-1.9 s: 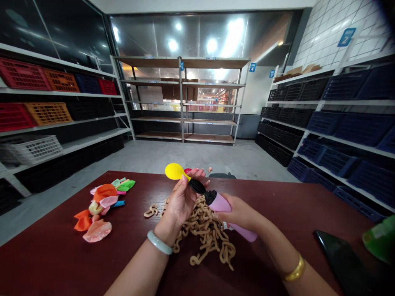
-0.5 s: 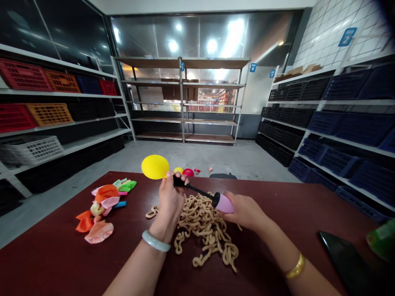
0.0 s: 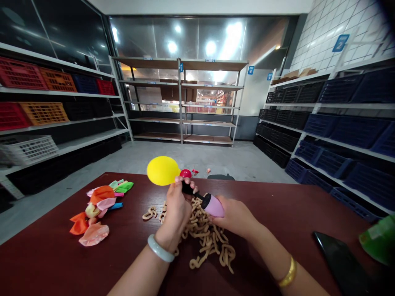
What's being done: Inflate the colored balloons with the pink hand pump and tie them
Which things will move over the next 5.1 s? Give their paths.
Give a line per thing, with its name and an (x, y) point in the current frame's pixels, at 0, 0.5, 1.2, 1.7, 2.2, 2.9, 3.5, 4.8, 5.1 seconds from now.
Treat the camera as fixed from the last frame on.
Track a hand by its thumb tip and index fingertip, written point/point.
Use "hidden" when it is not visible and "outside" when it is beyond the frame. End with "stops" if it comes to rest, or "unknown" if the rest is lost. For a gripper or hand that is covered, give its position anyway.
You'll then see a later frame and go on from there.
yellow balloon: (164, 171) (156, 171) (131, 168) (169, 172) (137, 167) (165, 154) (169, 168) (156, 164) (125, 165)
pink hand pump: (215, 207) (216, 209) (220, 210) (221, 208) (228, 201) (228, 195) (224, 199) (221, 199) (225, 197)
left hand: (182, 176)/(181, 181) (177, 177)/(180, 182) (155, 168)/(158, 174) (195, 184)/(197, 189) (163, 169)/(166, 175) (193, 165)/(191, 170) (198, 178)/(199, 183) (187, 174)/(188, 179) (164, 165)/(165, 171)
right hand: (212, 218)/(214, 201) (212, 222)/(213, 204) (219, 223)/(218, 209) (212, 220)/(217, 206) (224, 210)/(229, 199) (219, 200)/(228, 193) (219, 204)/(225, 196) (214, 204)/(221, 197) (220, 203)/(227, 193)

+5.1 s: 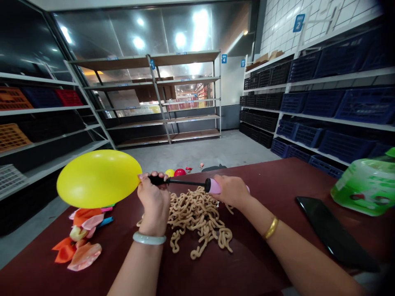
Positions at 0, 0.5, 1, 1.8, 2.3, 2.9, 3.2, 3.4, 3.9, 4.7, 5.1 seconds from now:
yellow balloon: (99, 178) (141, 174) (93, 184) (119, 176) (129, 172) (116, 178) (110, 179) (145, 173) (129, 171) (143, 174) (143, 174)
pink hand pump: (214, 187) (210, 191) (210, 190) (207, 192) (212, 191) (210, 191) (213, 192) (211, 194) stops
left hand: (145, 169)/(148, 175) (183, 177)/(186, 182) (138, 172)/(145, 176) (159, 173)/(164, 178) (167, 176)/(172, 180) (154, 172)/(160, 176) (155, 176)/(160, 179) (179, 178)/(182, 183) (168, 173)/(172, 179) (181, 178)/(184, 183) (180, 177)/(184, 183)
right hand: (211, 193)/(217, 183) (206, 197)/(212, 187) (210, 195)/(215, 185) (207, 197)/(213, 187) (211, 198)/(217, 188) (208, 198)/(213, 186) (211, 198)/(217, 189) (209, 200)/(215, 191) (205, 199)/(211, 189) (209, 200)/(215, 192) (207, 201)/(212, 191)

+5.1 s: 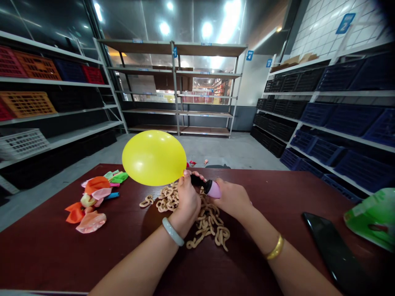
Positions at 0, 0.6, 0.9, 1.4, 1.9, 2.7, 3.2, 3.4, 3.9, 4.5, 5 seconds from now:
yellow balloon: (154, 158) (115, 161) (147, 157) (157, 157) (139, 152) (203, 146) (247, 154) (244, 148) (229, 142) (162, 118) (119, 141)
pink hand pump: (215, 189) (218, 189) (218, 189) (215, 193) (218, 191) (257, 197) stops
left hand: (188, 168)/(191, 174) (155, 161)/(159, 164) (182, 166)/(185, 171) (187, 169)/(191, 172) (170, 161)/(172, 164) (208, 171)/(207, 182) (222, 184)/(215, 192) (222, 181)/(219, 190) (215, 178)/(216, 182) (161, 155)/(164, 155) (152, 157)/(154, 157)
right hand: (210, 196)/(216, 187) (214, 196)/(221, 188) (213, 197)/(220, 188) (211, 196)/(206, 180) (214, 194)/(210, 179) (217, 178)/(213, 183) (217, 177)/(215, 183) (221, 179)/(221, 185) (213, 176)/(216, 175) (166, 157)/(166, 158) (173, 192)/(172, 192)

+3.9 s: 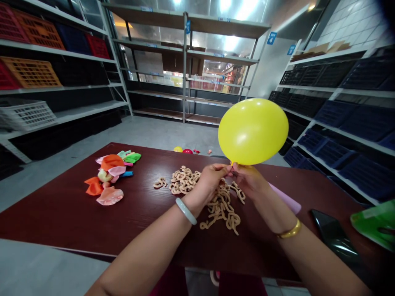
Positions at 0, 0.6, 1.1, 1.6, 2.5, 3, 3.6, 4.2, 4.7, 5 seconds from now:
yellow balloon: (253, 132) (185, 99) (136, 119) (180, 120) (230, 144) (193, 116) (207, 115) (198, 126) (205, 124) (198, 118)
short tan cord piece: hidden hidden (184, 169) (206, 154) (208, 146) (200, 153) (204, 150) (202, 155) (207, 157) (207, 155)
left hand: (234, 167)/(233, 171) (181, 138)/(182, 139) (169, 140)/(170, 141) (184, 141)/(184, 143) (219, 161)/(216, 165) (216, 156)/(213, 155) (206, 152)/(203, 153) (205, 152)/(206, 154) stops
right hand: (231, 165)/(233, 165) (185, 141)/(184, 142) (185, 176)/(184, 176) (207, 145)/(206, 149) (219, 144)/(212, 140) (205, 156)/(202, 158) (211, 149)/(210, 156) (207, 154)/(204, 158) (209, 155)/(208, 157) (211, 153)/(210, 154)

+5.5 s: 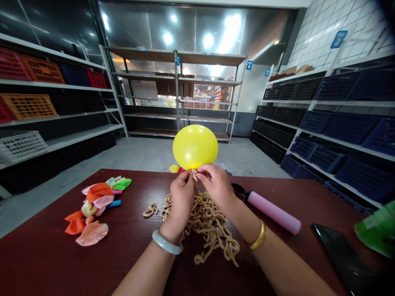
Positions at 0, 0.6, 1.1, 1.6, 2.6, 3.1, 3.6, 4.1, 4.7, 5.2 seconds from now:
yellow balloon: (195, 147) (188, 141) (184, 144) (191, 145) (188, 147) (185, 142) (181, 141) (183, 144) (182, 147) (173, 150)
short tan cord piece: (195, 175) (195, 176) (197, 176) (195, 180) (198, 180) (195, 179) (197, 181) (197, 176) (208, 176) (202, 176)
left hand: (196, 173)/(198, 174) (197, 175)/(199, 173) (198, 175)/(201, 178) (196, 174)/(198, 174) (198, 178)/(201, 178) (196, 175)/(197, 175) (198, 175)/(199, 178) (197, 175)/(199, 176) (206, 177)/(207, 185) (200, 175)/(200, 181)
right hand: (198, 174)/(198, 174) (200, 173)/(199, 177) (201, 173)/(201, 174) (201, 172)/(196, 173) (202, 175)/(202, 176) (197, 171)/(200, 174) (196, 172)/(198, 174) (201, 167)/(200, 173) (209, 165)/(211, 168) (199, 172)/(202, 179)

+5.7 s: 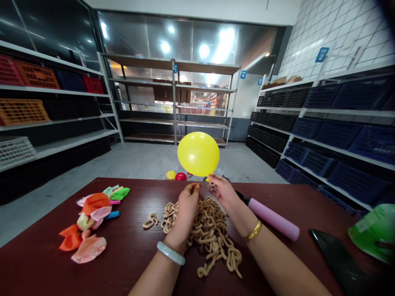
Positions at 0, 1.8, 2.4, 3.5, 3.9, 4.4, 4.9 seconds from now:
pink hand pump: (264, 213) (264, 213) (264, 213) (218, 203) (222, 205) (224, 205) (225, 203)
blue balloon: (112, 215) (119, 194) (177, 186) (175, 185) (177, 186) (180, 187) (189, 186)
left hand: (202, 185)/(202, 185) (169, 186)/(176, 182) (183, 180)/(189, 179) (171, 181)/(174, 176) (179, 180)/(182, 177) (181, 180)/(183, 177) (194, 181)/(195, 180)
right hand: (208, 177)/(210, 178) (142, 171)/(143, 177) (188, 190)/(186, 193) (214, 210)/(219, 198) (218, 212)/(223, 201) (220, 212)/(225, 202) (221, 211)/(225, 200)

